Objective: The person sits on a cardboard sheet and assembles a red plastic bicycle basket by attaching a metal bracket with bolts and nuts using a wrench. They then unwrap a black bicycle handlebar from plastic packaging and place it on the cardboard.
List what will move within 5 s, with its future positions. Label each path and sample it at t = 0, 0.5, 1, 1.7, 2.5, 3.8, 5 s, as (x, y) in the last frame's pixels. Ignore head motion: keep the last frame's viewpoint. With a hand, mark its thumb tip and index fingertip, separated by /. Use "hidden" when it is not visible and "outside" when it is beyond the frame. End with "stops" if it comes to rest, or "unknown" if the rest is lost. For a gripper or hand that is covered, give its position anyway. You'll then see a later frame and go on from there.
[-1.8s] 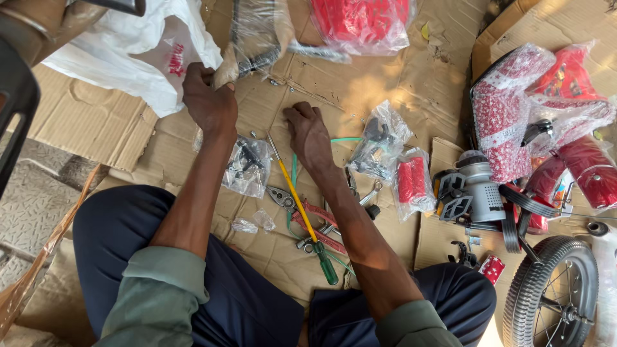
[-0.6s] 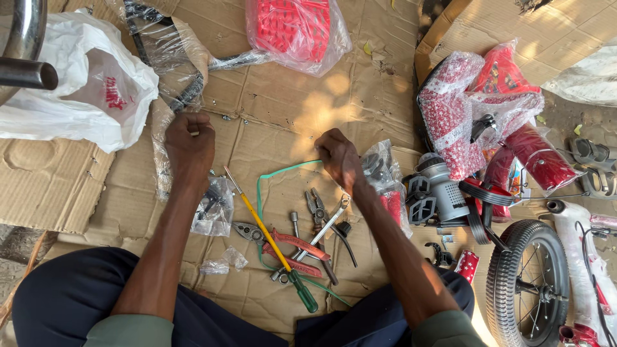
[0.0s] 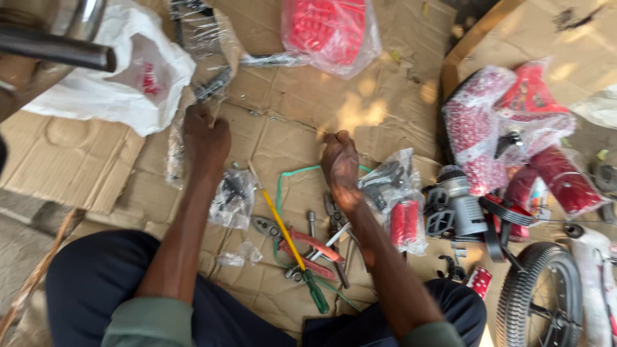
handful of small bolts and nuts: hidden (353, 152) (343, 142) hidden hidden (308, 167) (302, 185)
left hand: (219, 115)/(210, 108) (233, 158)/(231, 153) (244, 171)/(241, 142) (244, 163)/(243, 153) (244, 137)/(240, 142) (246, 174)/(246, 170) (225, 109)/(225, 110)
right hand: (331, 144)/(327, 138) (353, 143)/(354, 139) (333, 138)/(338, 140) (332, 136)/(330, 136) (270, 114)/(265, 108) (309, 153)/(304, 148) (298, 166)/(295, 171)

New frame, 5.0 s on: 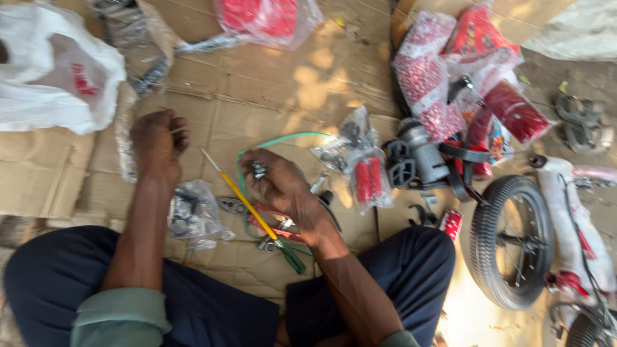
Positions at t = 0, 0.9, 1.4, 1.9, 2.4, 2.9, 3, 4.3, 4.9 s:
small clear hardware bag: (196, 212) (196, 212) (196, 212) (191, 185) (232, 129) (250, 154) (253, 156) (229, 136) (222, 143)
yellow screwdriver with green handle: (258, 217) (258, 217) (258, 217) (254, 203) (230, 274) stops
red-handled pliers: (260, 217) (260, 217) (260, 217) (254, 210) (244, 239) stops
handful of small bolts and nuts: (258, 171) (376, 190) (427, 199) stops
left hand: (169, 110)/(169, 112) (169, 119)/(168, 119) (170, 131)/(165, 123) (177, 163)/(173, 162) (213, 119)/(201, 126) (243, 145)/(239, 140) (245, 146)/(240, 143) (240, 143)/(244, 147) (209, 121)/(222, 121)
right hand: (251, 153)/(250, 158) (436, 210)/(426, 201) (436, 190)/(439, 186) (252, 229)/(261, 201) (240, 210)/(252, 182) (270, 134)/(259, 142) (271, 130)/(261, 139) (253, 132)/(252, 131) (250, 138)/(229, 145)

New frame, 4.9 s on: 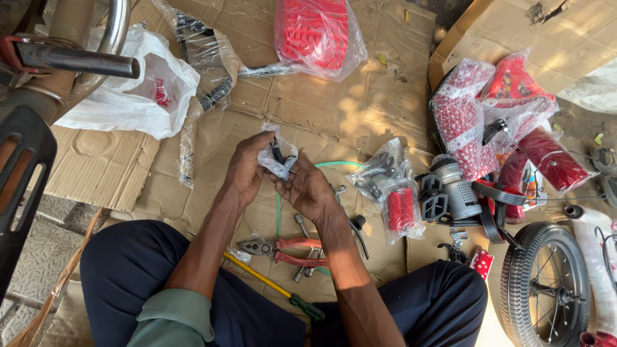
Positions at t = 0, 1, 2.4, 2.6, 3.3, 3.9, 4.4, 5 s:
small clear hardware bag: (277, 154) (264, 155) (275, 137) (273, 139) (257, 136) (278, 139) (292, 169) (298, 172)
black metal ring bracket: (278, 152) (263, 176) hidden hidden hidden hidden hidden hidden
bent metal strip: hidden hidden (273, 174) (273, 174) (273, 174) (291, 152) (306, 133) (288, 161)
left hand: (268, 135)/(277, 136) (228, 124)/(247, 138) (274, 142)/(275, 138) (273, 138)/(276, 139) (249, 136)/(260, 136) (262, 130)/(260, 137) (284, 145)/(279, 149) (295, 150)/(300, 141)
right hand: (298, 153)/(278, 159) (280, 161)/(285, 155) (295, 155)/(296, 150) (289, 157)/(288, 153) (279, 153)/(280, 154) (292, 143)/(300, 126) (298, 128)/(305, 130) (299, 144)/(296, 140)

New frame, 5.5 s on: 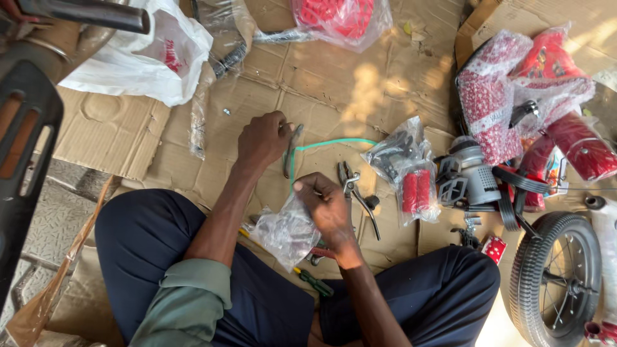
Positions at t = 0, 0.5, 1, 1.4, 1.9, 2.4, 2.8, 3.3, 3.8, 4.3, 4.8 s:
red plastic bicycle basket: (335, 16) (335, 16) (335, 16) outside (323, 34) (331, 89) (335, 98) (385, 83) (372, 102) stops
large clear plastic bag: (341, 23) (341, 23) (341, 23) (347, 6) (333, 43) (323, 108) (325, 116) (235, 92) (265, 141) (189, 183) (259, 118)
small clear hardware bag: (287, 231) (179, 167) (178, 177) (178, 177) (178, 177) (178, 177) (178, 177) (178, 177) (178, 177) hidden hidden
white plastic shopping bag: (143, 58) (143, 58) (156, 48) (133, 67) (133, 67) (133, 67) (133, 67) (133, 67) (133, 67) (133, 67) (149, 91)
plastic-wrapped black handlebar: (228, 37) (236, 24) (225, 33) stops
left hand: (285, 122)/(282, 123) (243, 54)/(250, 64) (203, 59)/(188, 58) (226, 80)/(166, 59) (268, 76)/(261, 56) (277, 110)/(280, 104) (276, 102)/(284, 102) (170, 88)/(179, 82) (260, 98)/(264, 89) (135, 98)/(104, 86) (155, 139)/(140, 115)
right hand: (297, 182)/(298, 189) (220, 143)/(226, 137) (273, 131)/(246, 127) (355, 36)/(372, 36) (335, 127)/(333, 120) (405, 119)/(421, 117) (388, 58)/(383, 63) (402, 118)/(392, 109) (278, 140)/(283, 114) (207, 216)/(180, 168) (220, 151)/(217, 126)

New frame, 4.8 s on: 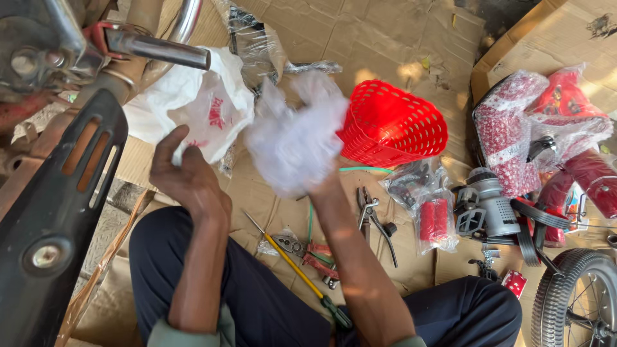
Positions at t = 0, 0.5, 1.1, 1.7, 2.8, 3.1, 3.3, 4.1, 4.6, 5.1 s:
red plastic bicycle basket: (392, 125) (392, 125) (392, 125) (392, 125) (392, 125) (392, 125) (392, 125) (392, 125) (377, 113) (299, 106)
black metal ring bracket: (299, 158) (299, 158) (299, 158) (305, 153) (316, 157) (312, 155) (313, 157) (306, 154) hidden hidden
white plastic shopping bag: (191, 106) (178, 112) (180, 121) stops
left hand: (196, 151)/(185, 128) (190, 152)/(160, 117) (247, 108)/(173, 103) (309, 138)/(311, 143) (323, 146)/(320, 160) (319, 145)/(318, 158) (318, 147)/(317, 158) (309, 129)/(309, 140) (337, 130)/(336, 123) (332, 130)/(335, 126)
right hand: (248, 163)/(245, 140) (167, 131)/(152, 116) (314, 140)/(308, 131) (324, 151)/(321, 142) (333, 159)/(330, 149) (329, 157)/(322, 147) (329, 160)/(322, 152) (403, 156)/(395, 165) (395, 147)/(404, 142) (367, 131)/(344, 104)

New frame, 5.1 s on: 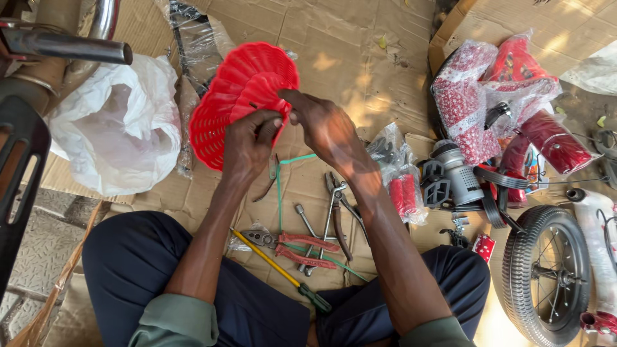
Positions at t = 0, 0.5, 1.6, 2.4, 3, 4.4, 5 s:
red plastic bicycle basket: (243, 101) (225, 98) (250, 101) (251, 99) (224, 101) stops
left hand: (275, 122)/(278, 117) (260, 124)/(258, 109) (242, 109)/(248, 98) (256, 118)/(262, 104) (255, 128)/(258, 105) (260, 124)/(246, 102) (259, 124)/(247, 104)
right hand: (306, 118)/(280, 94) (280, 108)/(252, 76) (280, 132)/(283, 124) (273, 120)/(274, 116) (317, 145)/(317, 136) (268, 119)/(273, 109) (265, 116)/(269, 109)

